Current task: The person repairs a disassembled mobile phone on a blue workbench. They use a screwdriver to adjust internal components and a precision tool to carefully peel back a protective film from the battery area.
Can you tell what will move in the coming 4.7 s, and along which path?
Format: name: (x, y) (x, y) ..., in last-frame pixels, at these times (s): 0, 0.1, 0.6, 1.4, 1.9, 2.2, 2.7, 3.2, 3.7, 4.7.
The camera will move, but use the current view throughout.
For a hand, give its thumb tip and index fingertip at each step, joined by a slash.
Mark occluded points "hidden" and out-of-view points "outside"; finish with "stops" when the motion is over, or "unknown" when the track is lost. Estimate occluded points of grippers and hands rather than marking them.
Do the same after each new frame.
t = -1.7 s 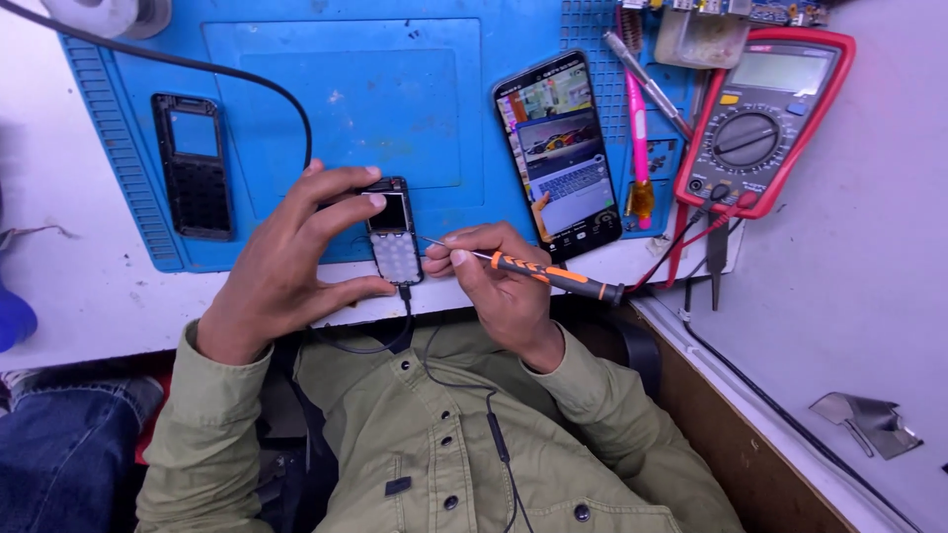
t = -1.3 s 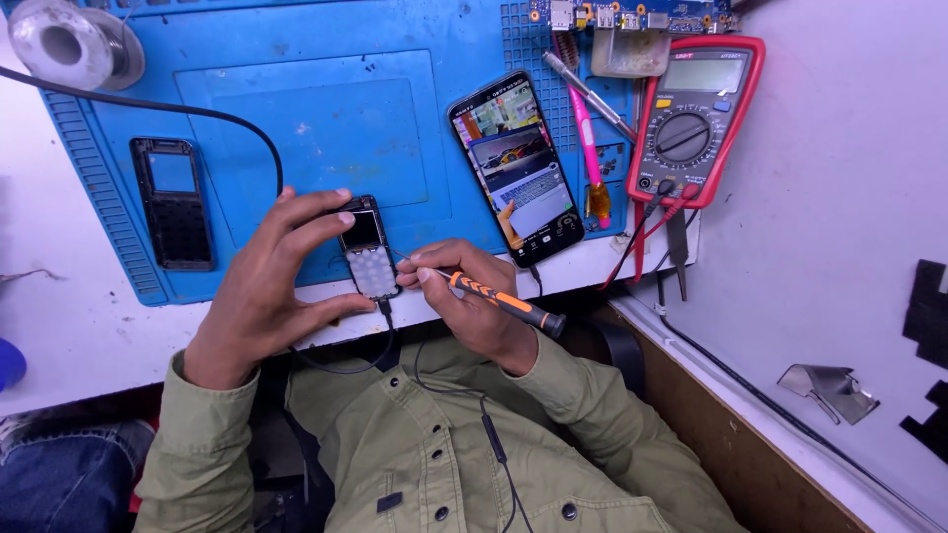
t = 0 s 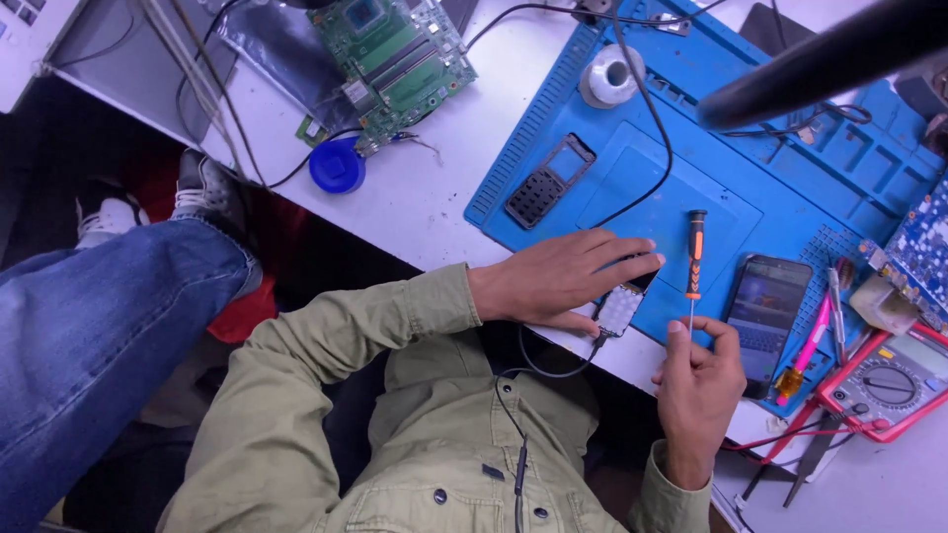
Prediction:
orange and black screwdriver: (695, 274) (699, 275) (716, 276) stops
black smartphone: (763, 321) (763, 321) (763, 321) (762, 324) (801, 334) (777, 324) (764, 319) (744, 329) stops
red multimeter: (893, 379) (893, 379) (893, 379) (893, 379) (893, 379) (893, 379) (893, 379) (893, 379) (891, 382) (889, 408)
left hand: (592, 343)/(659, 260) (589, 341)/(653, 264) (571, 333)/(634, 265) (580, 334)/(634, 273) (580, 331)/(632, 267) (578, 333)/(626, 267) (577, 329)/(619, 265) (578, 330)/(621, 265) (579, 330)/(624, 265) (591, 339)/(621, 277)
right hand: (679, 323)/(685, 329) (680, 322)/(687, 318) (672, 354)/(708, 335) (729, 363)/(835, 361) (806, 391)/(885, 376) (743, 361)/(871, 361) (716, 349)/(830, 346) (701, 364)/(819, 358) (890, 409)/outside (918, 438)/outside

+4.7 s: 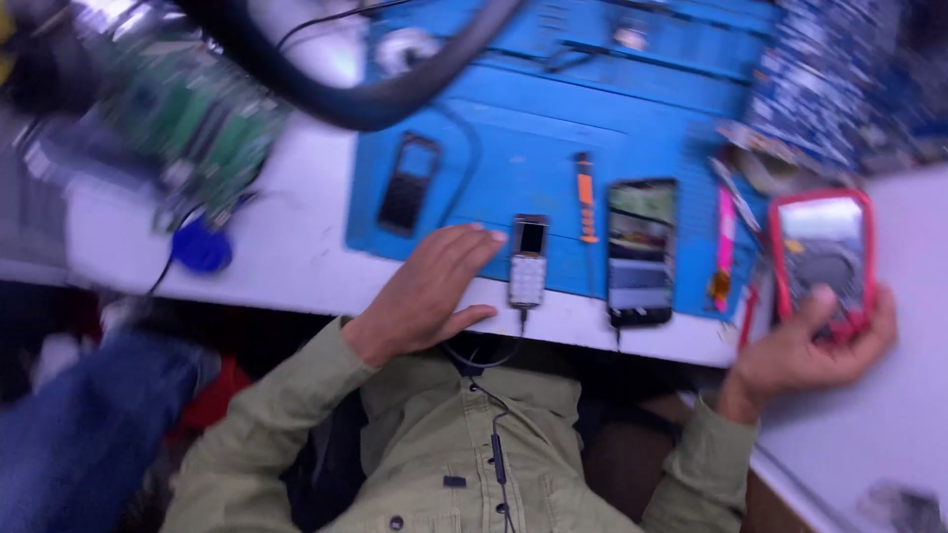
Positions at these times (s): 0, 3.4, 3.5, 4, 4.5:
red multimeter: (822, 264) (816, 250) (820, 250) (834, 254) (841, 249)
green circuit board: (190, 121) (233, 147) (237, 109) stops
left hand: (501, 312)/(502, 242) (280, 131)/(217, 89) (291, 128)/(227, 92) (455, 237)/(434, 192) (515, 280)/(516, 237)
right hand: (834, 291)/(881, 295) (787, 300)/(818, 284) (790, 298)/(821, 284) (805, 297)/(838, 283) (817, 291)/(850, 279)

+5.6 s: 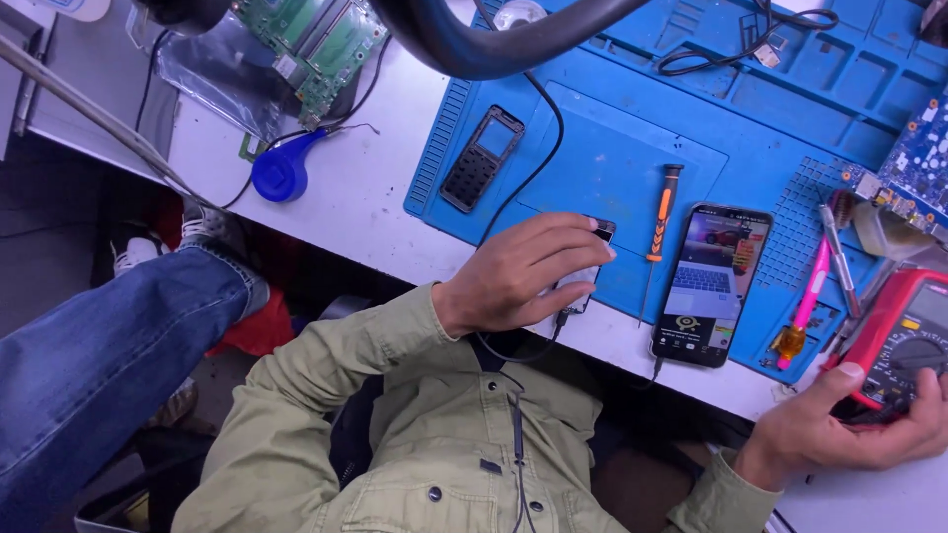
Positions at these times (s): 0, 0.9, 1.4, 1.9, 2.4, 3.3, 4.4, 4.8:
red multimeter: (904, 348) outside outside (946, 336) outside (938, 333) (863, 350) (865, 350)
left hand: (594, 291)/(609, 258) (577, 295)/(587, 258) (576, 291)/(586, 245) (562, 266)/(571, 240) (564, 267)/(570, 260) (566, 272)/(575, 253) (559, 257)/(568, 251) (559, 258)/(568, 249)
right hand: (855, 371)/(921, 376) (885, 365)/outside (941, 408)/outside (899, 368)/outside (911, 368)/outside (883, 366)/(937, 368) (858, 367)/(902, 371) (858, 369)/(904, 372)

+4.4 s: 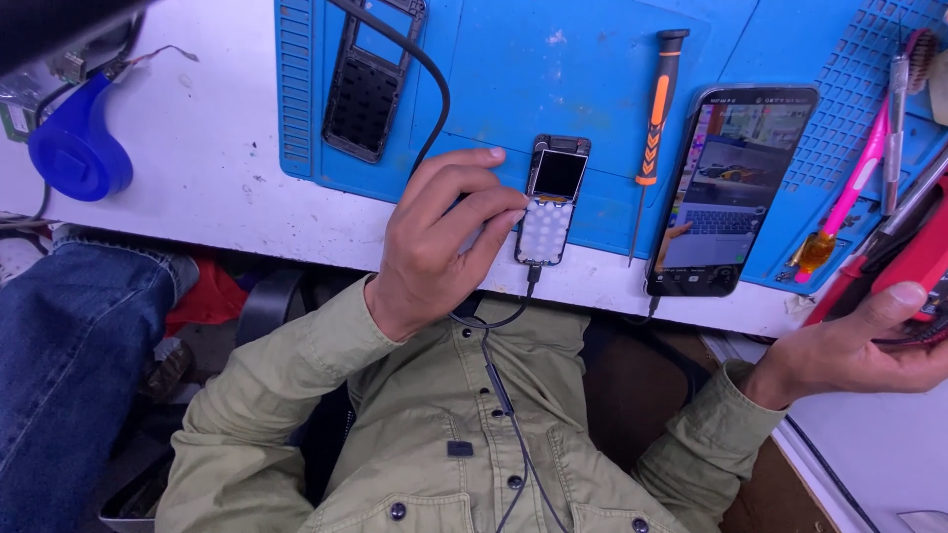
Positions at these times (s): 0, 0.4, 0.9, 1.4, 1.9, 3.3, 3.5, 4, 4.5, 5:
red multimeter: (918, 274) (920, 274) (911, 272) (903, 271) (898, 272) (886, 275) (886, 272) (894, 272) (791, 247) (791, 247)
right hand: (908, 298)/outside (907, 299)/outside (904, 304)/outside (911, 296)/outside (903, 303)/outside (897, 299)/(933, 302) (900, 298)/(937, 298) (891, 299)/outside (733, 309)/(821, 262) (533, 204)/(528, 158)

